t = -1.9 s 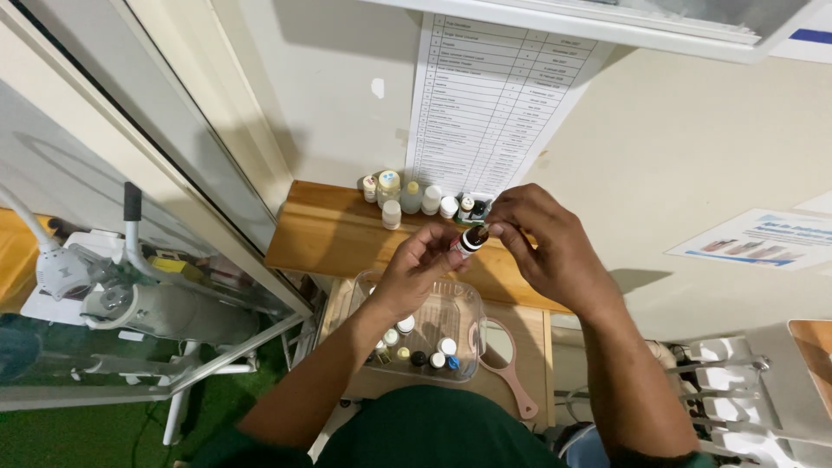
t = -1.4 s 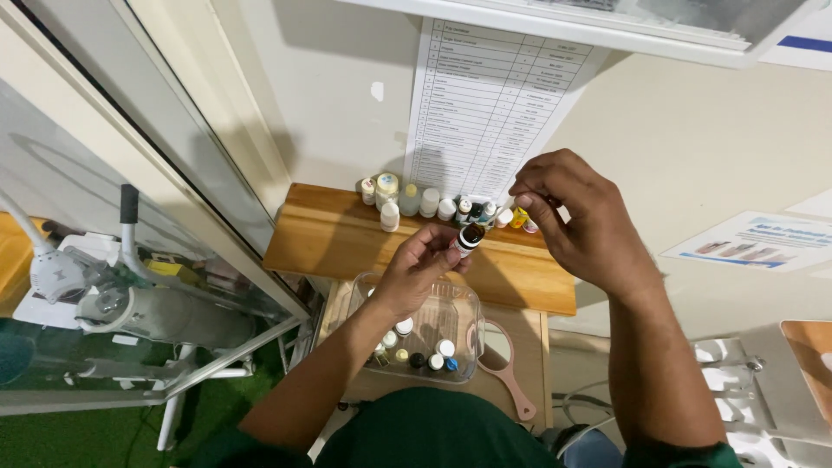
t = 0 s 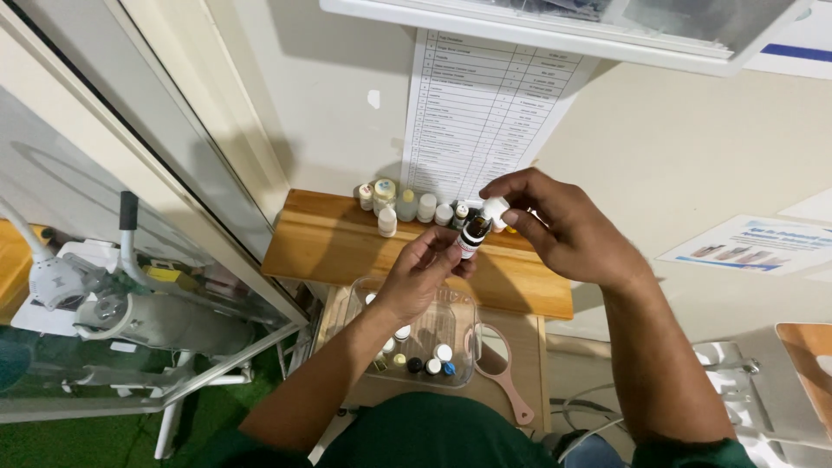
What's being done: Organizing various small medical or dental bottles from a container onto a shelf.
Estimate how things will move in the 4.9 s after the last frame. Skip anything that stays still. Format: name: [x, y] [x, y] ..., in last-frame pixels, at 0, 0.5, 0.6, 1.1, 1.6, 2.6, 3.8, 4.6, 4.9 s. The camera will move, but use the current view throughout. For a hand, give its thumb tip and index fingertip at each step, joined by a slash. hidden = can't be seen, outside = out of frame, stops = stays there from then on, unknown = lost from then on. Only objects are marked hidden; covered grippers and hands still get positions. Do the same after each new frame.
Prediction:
dark bottle with red and white label: [472, 237] [474, 238] [475, 237] [474, 235] [467, 225] [485, 214] [457, 211] [411, 227] [410, 230]
white screw cap: [495, 209] [485, 221] [486, 220] [491, 220] [486, 212] [503, 200] [463, 198] [413, 220] [412, 221]
left hand: [457, 247]/[465, 243] [458, 246]/[468, 243] [459, 245]/[467, 243] [468, 253]/[462, 241] [468, 245]/[453, 224] [488, 232]/[470, 213] [366, 215]/[359, 195] [364, 291]/[359, 285] [363, 291]/[360, 283]
right hand: [505, 215]/[489, 194] [497, 224]/[478, 213] [503, 224]/[479, 214] [491, 227]/[498, 214] [494, 217]/[487, 196] [498, 187]/[513, 194] [456, 205]/[467, 199] [411, 228]/[415, 217] [410, 229]/[413, 215]

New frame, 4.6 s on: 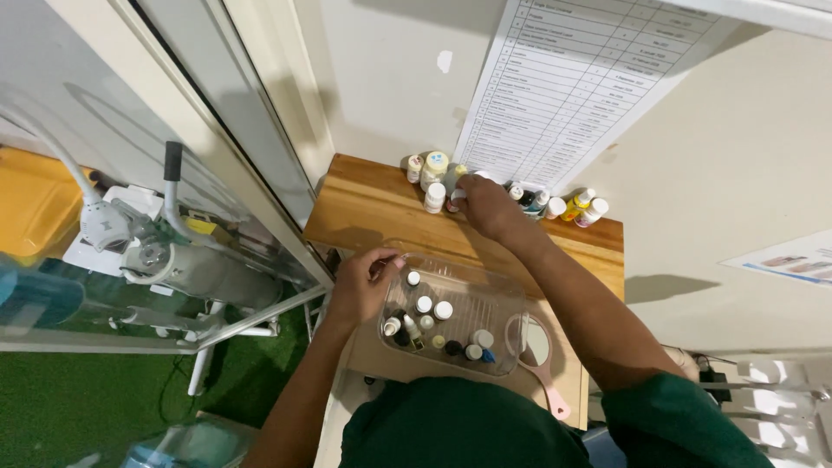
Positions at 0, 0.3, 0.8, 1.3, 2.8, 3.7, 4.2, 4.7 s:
brown bottle with teal label: [413, 279] [413, 279] [413, 279] hidden [536, 197] [538, 198] [535, 202] [534, 205]
left hand: [401, 262]/[395, 256] [401, 262]/[397, 253] [395, 257]/[396, 248] [420, 203]/[439, 210] [499, 211]/[519, 210] [501, 211]/[517, 211] stops
right hand: [454, 202]/[460, 191] [452, 203]/[458, 189] [443, 229]/[440, 224] [421, 286]/[398, 279] [540, 183]/[525, 168] stops

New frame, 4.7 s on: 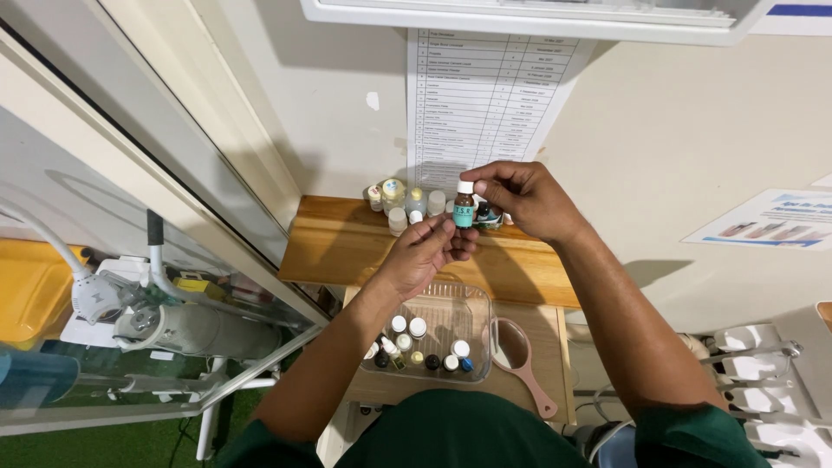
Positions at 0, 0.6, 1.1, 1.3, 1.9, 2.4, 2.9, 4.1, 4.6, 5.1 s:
brown bottle with teal label: [464, 207] [458, 211] [453, 213] [451, 215] [440, 220] [437, 217] stops
yellowish dropper bottle with white nozzle cap: [391, 351] [391, 351] [391, 351] [391, 351] [391, 351] [391, 351] [391, 351] [391, 351] [398, 350] [441, 222]
left hand: [448, 223]/[467, 222] [444, 226]/[465, 220] [440, 229]/[459, 222] [439, 229]/[458, 222] [431, 234]/[442, 221] [378, 237]/[380, 226] [368, 252]/[367, 241] [371, 258]/[372, 247] [368, 256]/[370, 246] [433, 244]/[440, 225]
right hand: [476, 185]/[462, 180] [470, 190]/[457, 185] [463, 192]/[451, 188] [462, 192]/[449, 188] [448, 205]/[440, 197] [437, 212]/[436, 201] [433, 221]/[435, 214] [400, 344]/[383, 334] [400, 348]/[395, 345] [456, 204]/[459, 206]

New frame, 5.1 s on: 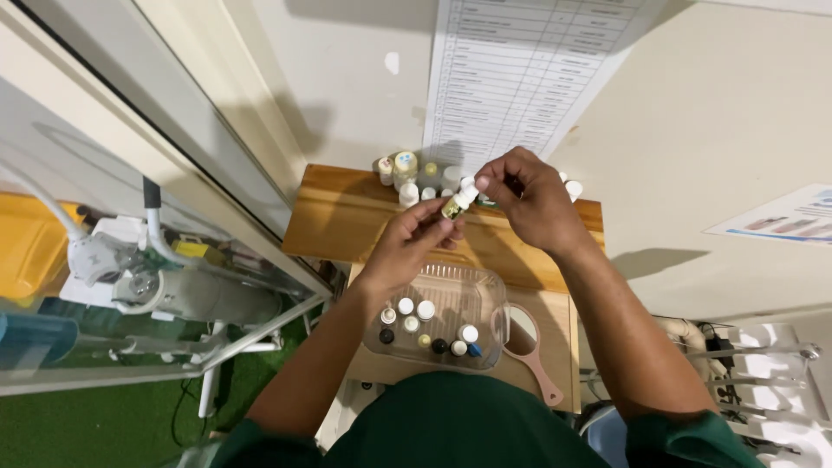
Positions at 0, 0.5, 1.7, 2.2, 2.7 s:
yellowish dropper bottle with white nozzle cap: [459, 200] [484, 179] [490, 183] [493, 200] [491, 189]
left hand: [447, 223]/[456, 202] [460, 193]/[472, 195] [466, 194]/[481, 201] [440, 188]/[465, 192] [444, 191]/[468, 195]
right hand: [478, 182]/[480, 184] [499, 152]/[512, 163] [494, 171]/[491, 163] [506, 181]/[498, 174] [490, 186]/[483, 177]

